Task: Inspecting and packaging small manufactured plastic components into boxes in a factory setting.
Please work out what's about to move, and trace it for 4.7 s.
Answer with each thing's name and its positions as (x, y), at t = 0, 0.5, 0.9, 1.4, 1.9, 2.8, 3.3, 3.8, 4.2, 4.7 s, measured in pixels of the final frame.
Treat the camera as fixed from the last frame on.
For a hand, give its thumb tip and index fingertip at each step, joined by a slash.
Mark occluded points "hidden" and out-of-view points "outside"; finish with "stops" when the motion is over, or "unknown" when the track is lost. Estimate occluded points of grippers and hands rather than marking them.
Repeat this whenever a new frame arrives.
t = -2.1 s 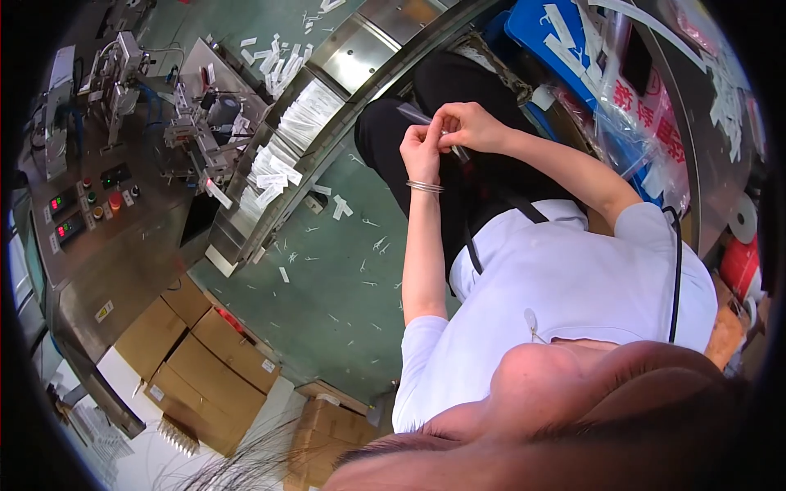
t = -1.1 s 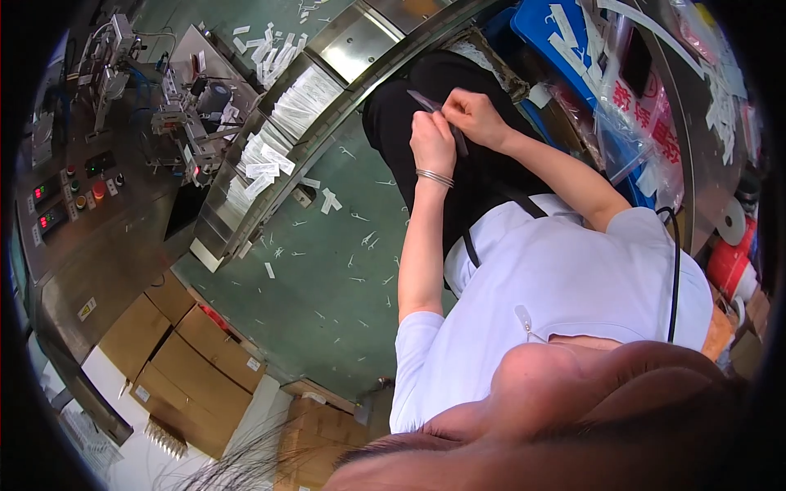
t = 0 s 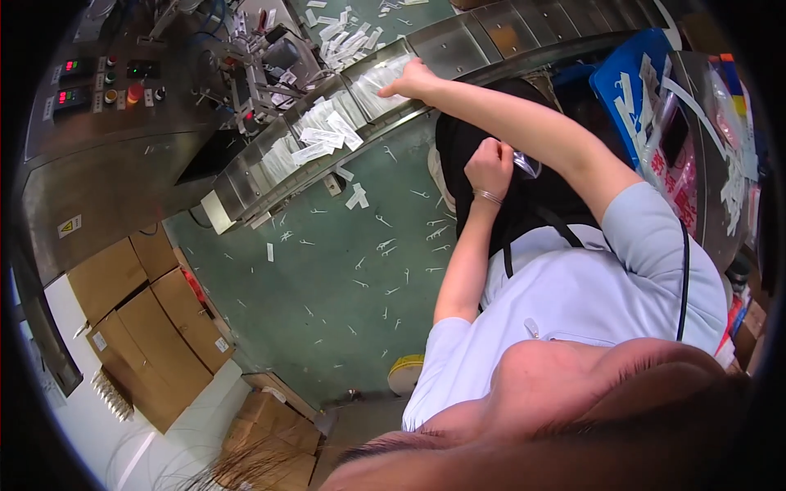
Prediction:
clear plastic zip bag: (524, 162) (518, 156) (512, 151) (512, 151) (512, 151) (511, 135) (529, 148) (526, 144) (516, 146) (528, 174)
bundle of white wrapped packets: (392, 77) (374, 83) (386, 64) (424, 65) (528, 81) (522, 140) (539, 157) (536, 160) (504, 161) (528, 177)
left hand: (505, 140)/(501, 148) (514, 157)/(500, 155) (439, 130)/(452, 139) (370, 67)/(409, 54) (488, 121)/(475, 113) (522, 153)/(520, 149) (521, 146)/(516, 142) (528, 170)/(528, 145) (539, 176)/(534, 146) (449, 144)/(420, 138)
right hand: (374, 94)/(410, 63) (368, 103)/(394, 75) (387, 84)/(397, 65) (422, 84)/(412, 58) (521, 112)/(514, 74) (528, 139)/(527, 127) (549, 173)/(538, 154) (542, 156)/(541, 145) (532, 174)/(533, 162) (368, 87)/(398, 69)

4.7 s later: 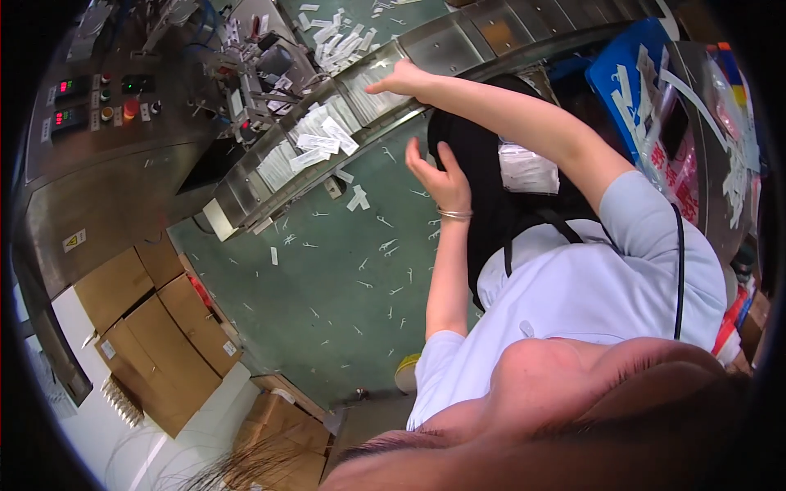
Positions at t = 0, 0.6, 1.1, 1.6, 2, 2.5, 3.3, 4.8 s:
clear plastic zip bag: (528, 167) (528, 167) (528, 167) (528, 167) (528, 167) (528, 167) (517, 152) (507, 155)
bundle of white wrapped packets: (529, 171) (529, 171) (529, 171) (529, 171) (529, 171) (529, 171) (517, 158) (504, 157)
bundle of white wrapped packets: (375, 95) (368, 91) (363, 89) (493, 90) (516, 111) (511, 110) (567, 132) (516, 154)
left hand: (445, 144)/(416, 138) (372, 107)/(350, 108) (380, 105)/(349, 108) (454, 92)/(455, 80) (497, 84)/(495, 81) (524, 99)/(501, 83) (542, 174)/(530, 167) (522, 179)/(518, 183)
right hand: (363, 88)/(393, 68) (350, 103)/(366, 103) (351, 105)/(353, 98) (488, 108)/(483, 71) (518, 137)/(521, 82) (517, 135)/(513, 87) (570, 158)/(562, 120) (525, 170)/(522, 155)

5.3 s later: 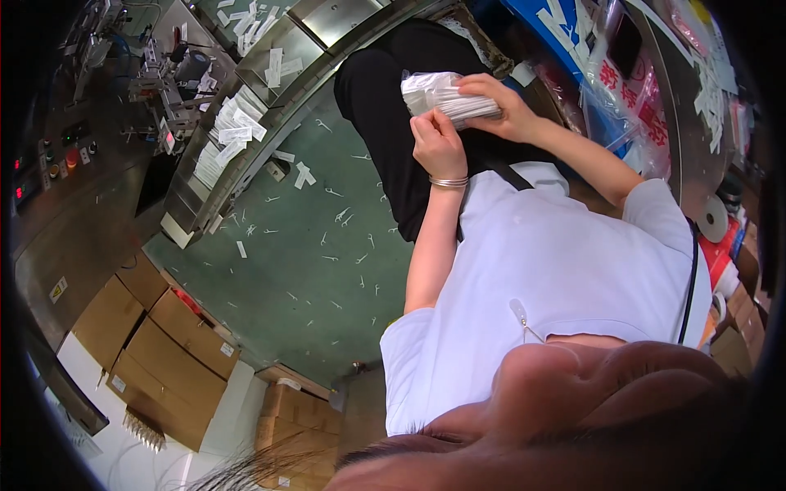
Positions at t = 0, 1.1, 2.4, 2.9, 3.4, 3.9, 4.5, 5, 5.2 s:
clear plastic zip bag: (440, 98) (447, 104) (447, 104) (431, 91) (429, 92) (423, 94) (428, 98) (428, 111) (430, 114)
few loose white packets: (280, 68) (280, 68) (432, 57) (481, 95) (453, 97) hidden hidden hidden hidden
left hand: (441, 109)/(437, 117) (352, 78)/(353, 77) (430, 66)/(425, 69) (453, 110)/(444, 114) (442, 109)/(439, 117) (444, 119)/(442, 127) (425, 124)/(426, 133) (423, 126)/(430, 137) (424, 130)/(424, 139)
right hand: (474, 119)/(464, 92) (488, 90)/(479, 51) (459, 61)/(449, 45) (493, 94)/(488, 85) (458, 110)/(453, 98) (453, 115)/(454, 106) (462, 91)/(463, 89) (451, 133)/(449, 124) (443, 142)/(442, 135)

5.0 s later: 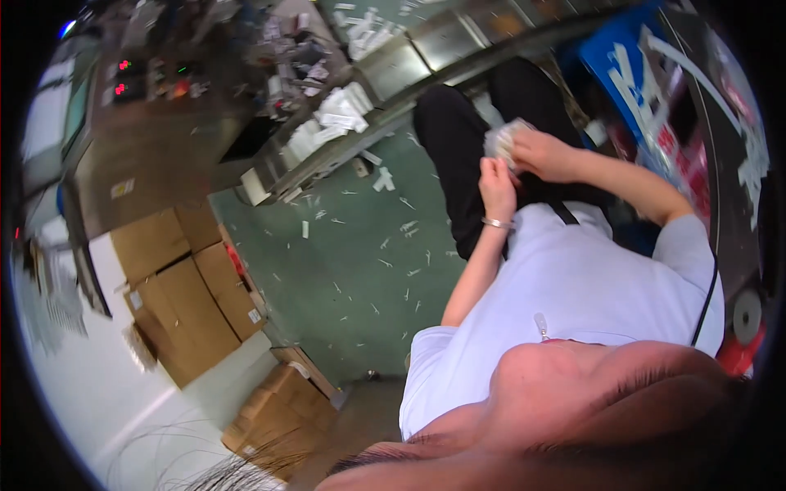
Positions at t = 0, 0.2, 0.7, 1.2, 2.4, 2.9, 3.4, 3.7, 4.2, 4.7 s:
clear plastic zip bag: (507, 144) (508, 147) (520, 155) (509, 161) hidden (501, 119) (494, 109) (505, 119) (506, 136) (511, 125)
left hand: (501, 156)/(505, 167) (500, 159)/(499, 168) (514, 162)/(512, 170) (525, 176)/(521, 182) (525, 150)/(527, 142) (502, 115)/(506, 107) (484, 99)/(486, 92) (495, 92)/(492, 91) (490, 94)/(489, 93) (511, 158)/(522, 162)
right hand: (523, 166)/(522, 158) (514, 173)/(515, 166) (527, 176)/(529, 168) (525, 177)/(522, 165) (521, 182)/(520, 178) (502, 151)/(500, 149) (496, 137)/(495, 134) (510, 158)/(514, 155) (525, 165)/(523, 162) (530, 159)/(533, 143)

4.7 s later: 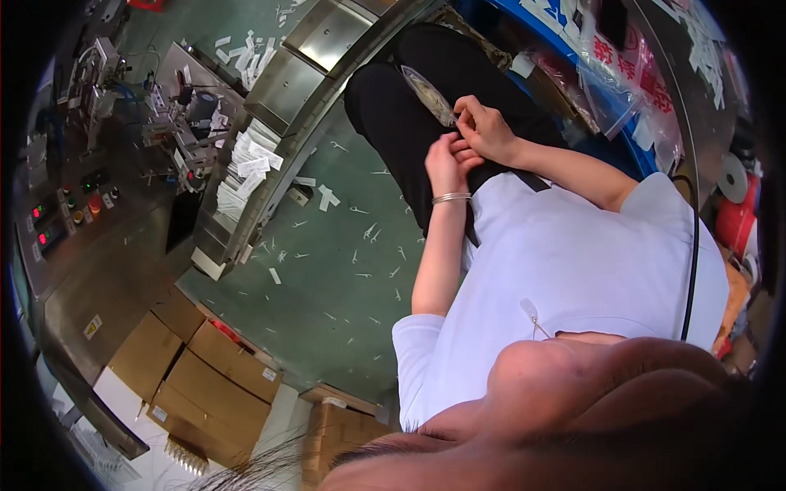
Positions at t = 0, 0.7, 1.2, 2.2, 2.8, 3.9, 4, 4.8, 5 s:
clear plastic zip bag: (431, 97) (432, 97) (427, 94) (433, 82) (477, 97) (443, 77) (440, 79) (448, 98) (437, 104)
left hand: (443, 131)/(457, 131) (463, 121)/(472, 107) (449, 101)/(459, 95) (463, 95)/(477, 99) (533, 105)/(541, 118) (422, 87)/(400, 76) (422, 90)/(398, 80) (414, 106)/(391, 95) (414, 111)/(392, 98)
right hand: (464, 125)/(461, 108) (459, 121)/(465, 119) (432, 82)/(435, 77) (415, 46)/(417, 42) (468, 15)/(465, 17) (468, 80)/(455, 41) (463, 85)/(451, 46) (479, 53)/(472, 64) (472, 62)/(466, 73)

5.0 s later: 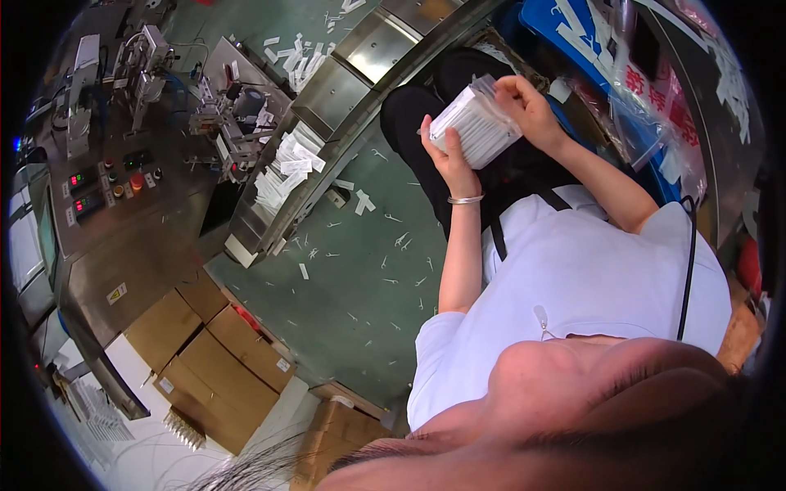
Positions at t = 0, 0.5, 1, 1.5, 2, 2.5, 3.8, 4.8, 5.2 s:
clear plastic zip bag: (475, 124) (490, 141) (538, 123) (656, 214) (592, 297) (607, 300) hidden hidden hidden
clear plastic zip bag: hidden hidden hidden hidden hidden hidden (429, 128) (453, 130) (462, 122)
left hand: (453, 128)/(435, 114) (463, 136)/(446, 121) (517, 108)/(525, 98) (662, 191)/(658, 191) (633, 141)/(630, 132) (635, 126)/(633, 122) (436, 136)/(441, 132) (459, 138)/(464, 140) (477, 121)/(475, 132)
right hand: (510, 87)/(504, 96) (512, 89)/(518, 114) (588, 100)/(584, 122) (652, 235)/(658, 234) (599, 284)/(597, 285) (615, 292)/(615, 309) (457, 155)/(444, 134) (485, 154)/(469, 124) (481, 129)/(482, 130)

